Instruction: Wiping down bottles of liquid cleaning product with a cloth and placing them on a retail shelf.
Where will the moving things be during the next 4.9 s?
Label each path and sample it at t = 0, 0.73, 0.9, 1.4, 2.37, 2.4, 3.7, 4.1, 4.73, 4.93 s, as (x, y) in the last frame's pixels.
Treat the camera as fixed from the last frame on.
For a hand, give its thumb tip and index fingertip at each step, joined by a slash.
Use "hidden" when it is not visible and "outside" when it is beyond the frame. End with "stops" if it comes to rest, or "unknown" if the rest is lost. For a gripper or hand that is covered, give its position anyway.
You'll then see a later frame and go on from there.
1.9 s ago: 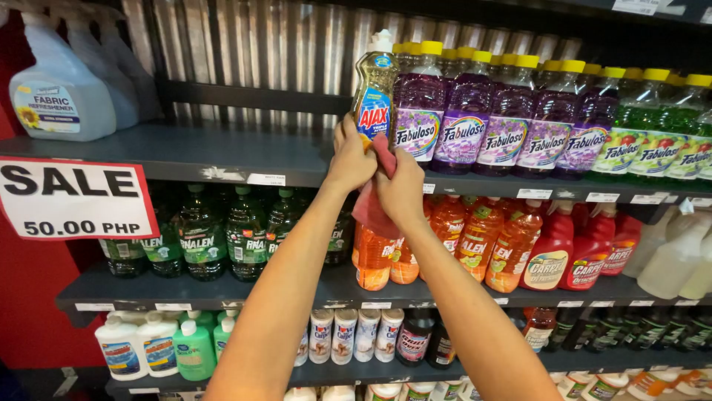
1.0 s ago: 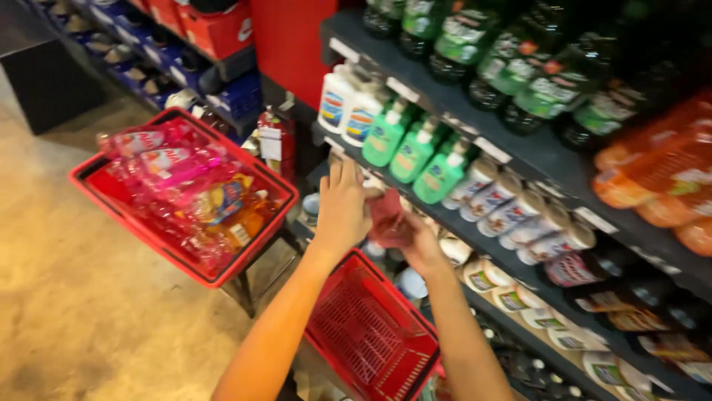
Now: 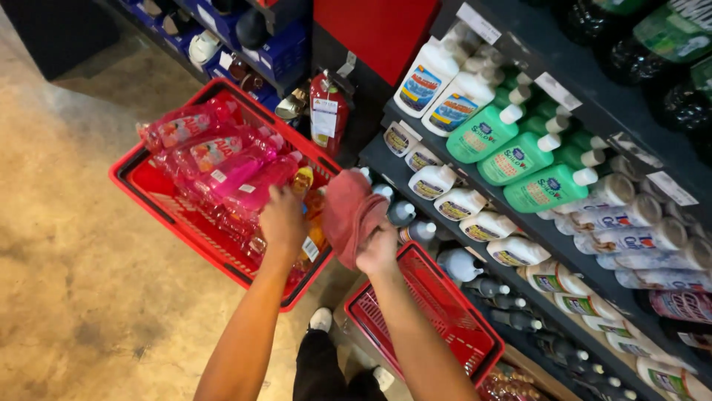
red cleaning cloth: (352, 214) (446, 242) (518, 311) outside outside outside outside (634, 396) outside outside
yellow Ajax bottle with blue label: (294, 194) (390, 274) (417, 335) outside outside outside outside outside (658, 394) outside
left hand: (294, 212)/(286, 199) (363, 301)/(364, 277) (392, 368)/(394, 330) outside outside outside outside outside outside/(633, 382) outside/(679, 357)
right hand: (378, 217)/(367, 213) (470, 251)/(455, 231) (545, 313)/(521, 283) outside outside outside outside outside/(627, 372) outside/(576, 380) outside

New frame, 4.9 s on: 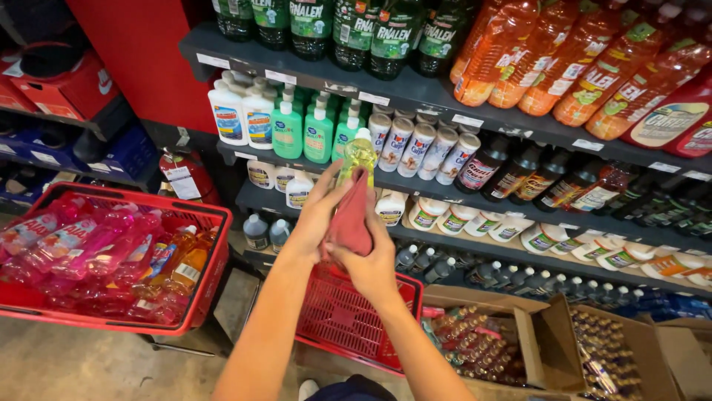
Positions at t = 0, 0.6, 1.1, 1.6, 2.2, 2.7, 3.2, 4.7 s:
red cleaning cloth: (350, 221) (422, 246) (498, 254) (543, 273) (519, 239) (432, 234) (393, 241) (475, 242)
yellow Ajax bottle with blue label: (354, 182) (430, 182) (510, 211) (576, 242) (546, 220) (447, 197) (396, 185) (491, 170)
left hand: (355, 185)/(346, 159) (423, 200)/(406, 158) (451, 230)/(464, 206) (532, 253)/(527, 229) (529, 254)/(501, 205) (392, 210)/(443, 217) (369, 204)/(377, 251) (470, 172)/(472, 183)
right hand: (324, 247)/(354, 204) (413, 260)/(421, 241) (470, 262)/(493, 233) (537, 238)/(536, 246) (532, 224)/(516, 214) (457, 209)/(455, 191) (397, 253)/(401, 211) (468, 252)/(484, 214)

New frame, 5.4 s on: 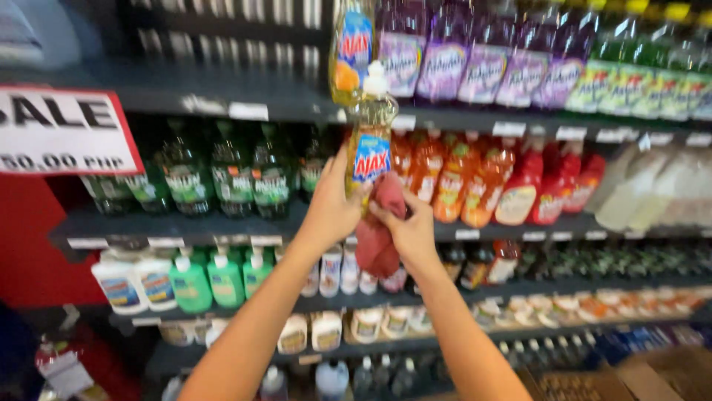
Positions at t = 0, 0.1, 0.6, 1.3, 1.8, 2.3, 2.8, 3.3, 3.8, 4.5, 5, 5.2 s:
red cleaning cloth: (379, 228) (379, 189) (370, 132) (369, 123) (367, 125) (371, 169) (309, 270) (211, 380) (130, 384) outside (94, 376) (187, 348)
yellow Ajax bottle with blue label: (370, 145) (363, 102) (361, 38) (356, 32) (356, 35) (356, 32) (356, 32) hidden hidden hidden hidden hidden
orange Ajax bottle with yellow label: outside outside outside outside outside outside outside outside outside outside (95, 399) (176, 376)
left hand: (369, 187)/(349, 144) (364, 146)/(349, 104) (363, 82)/(341, 35) (358, 82)/(335, 39) (347, 91)/(328, 52) (363, 143)/(350, 116) (295, 262)/(295, 269) outside outside outside outside/(68, 398) (156, 393)/(149, 362)
right hand: (364, 210)/(374, 200) (360, 168)/(372, 161) (357, 99)/(365, 95) (363, 101)/(375, 95) (365, 99)/(374, 96) (373, 128)/(376, 116) (342, 261)/(355, 256) (219, 389)/(209, 388) outside outside (83, 370)/(131, 352) (186, 339)/(196, 328)

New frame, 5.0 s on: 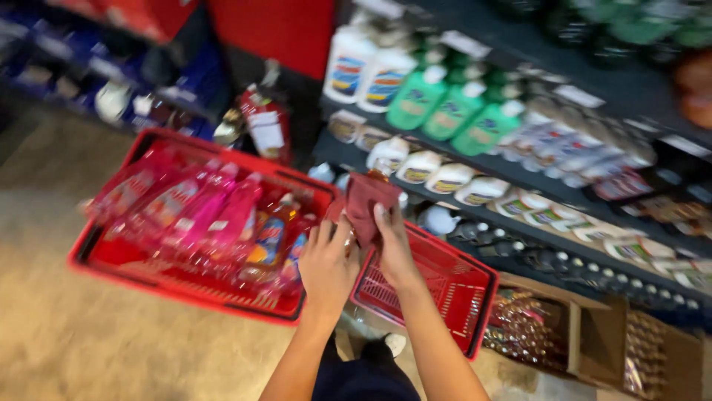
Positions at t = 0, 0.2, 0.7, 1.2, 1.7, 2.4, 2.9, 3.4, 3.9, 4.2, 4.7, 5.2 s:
red cleaning cloth: (365, 206) (466, 226) (688, 294) outside outside (630, 306) (539, 283) (545, 303) (529, 304) (526, 309) (537, 300) (553, 286)
orange Ajax bottle with yellow label: (358, 225) (458, 252) (644, 322) outside outside (594, 351) (603, 255) (560, 237) (548, 241) (556, 245) (555, 260) (551, 285)
left hand: (352, 246)/(348, 220) (451, 269)/(457, 239) (633, 338)/(633, 303) outside outside/(705, 363) (538, 302)/(562, 306) (502, 228)/(530, 224) (538, 229)/(541, 200) (537, 243)/(564, 217) (555, 239)/(599, 227) (490, 243)/(502, 252) (513, 272)/(512, 275)
right hand: (371, 204)/(386, 191) (474, 220)/(475, 207) outside/(697, 285) outside outside (658, 297)/(661, 270) (552, 275)/(549, 245) (509, 331)/(546, 251) (510, 314)/(548, 281) (512, 324)/(542, 297) (513, 285)/(562, 253) (556, 262)/(538, 267)

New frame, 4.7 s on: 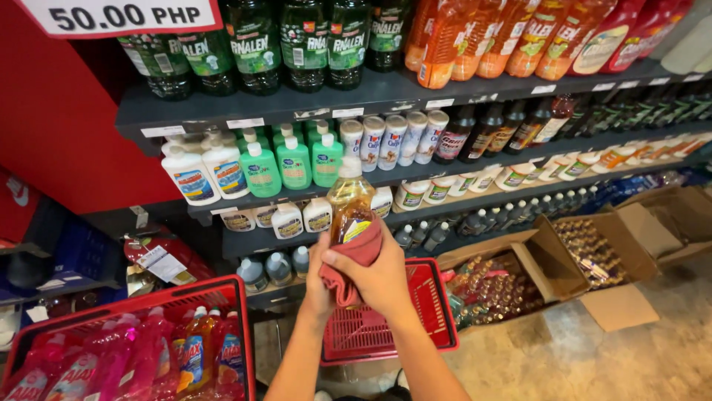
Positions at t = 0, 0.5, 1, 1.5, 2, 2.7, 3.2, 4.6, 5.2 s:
red cleaning cloth: (352, 258) (359, 242) (364, 261) (371, 251) (412, 240) (532, 238) (567, 234) (529, 156) outside
orange Ajax bottle with yellow label: (352, 223) (360, 242) (351, 245) (373, 251) (388, 208) (531, 182) (558, 178) (529, 88) outside
left hand: (318, 239)/(335, 239) (337, 249)/(354, 252) (332, 251)/(345, 232) (346, 251)/(367, 237) (362, 207)/(386, 222) (515, 179)/(535, 170) (534, 181)/(519, 169) (522, 122)/(514, 104) outside
right hand: (317, 259)/(356, 216) (341, 225)/(350, 235) (352, 248)/(351, 244) (355, 233)/(363, 243) (420, 232)/(406, 221) (517, 240)/(530, 212) (580, 232)/(556, 217) (535, 144)/(515, 138) (540, 9)/outside

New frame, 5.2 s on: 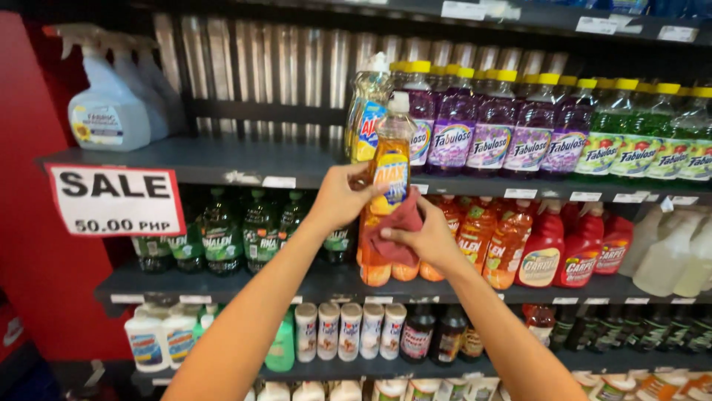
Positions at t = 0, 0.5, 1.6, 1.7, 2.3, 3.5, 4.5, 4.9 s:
red cleaning cloth: (395, 231) (385, 192) (378, 189) (377, 189) (379, 192) (331, 332) outside hidden
orange Ajax bottle with yellow label: (390, 165) (377, 133) (375, 129) (374, 128) (376, 131) (362, 165) hidden hidden
left hand: (387, 189)/(382, 167) (375, 156)/(369, 141) (371, 169)/(359, 161) (370, 169)/(359, 162) (371, 171)/(360, 162) (322, 313)/(315, 300) outside outside
right hand: (373, 238)/(388, 208) (368, 196)/(398, 159) (367, 185)/(378, 157) (366, 185)/(377, 159) (369, 184)/(380, 171) (349, 293)/(338, 279) outside outside

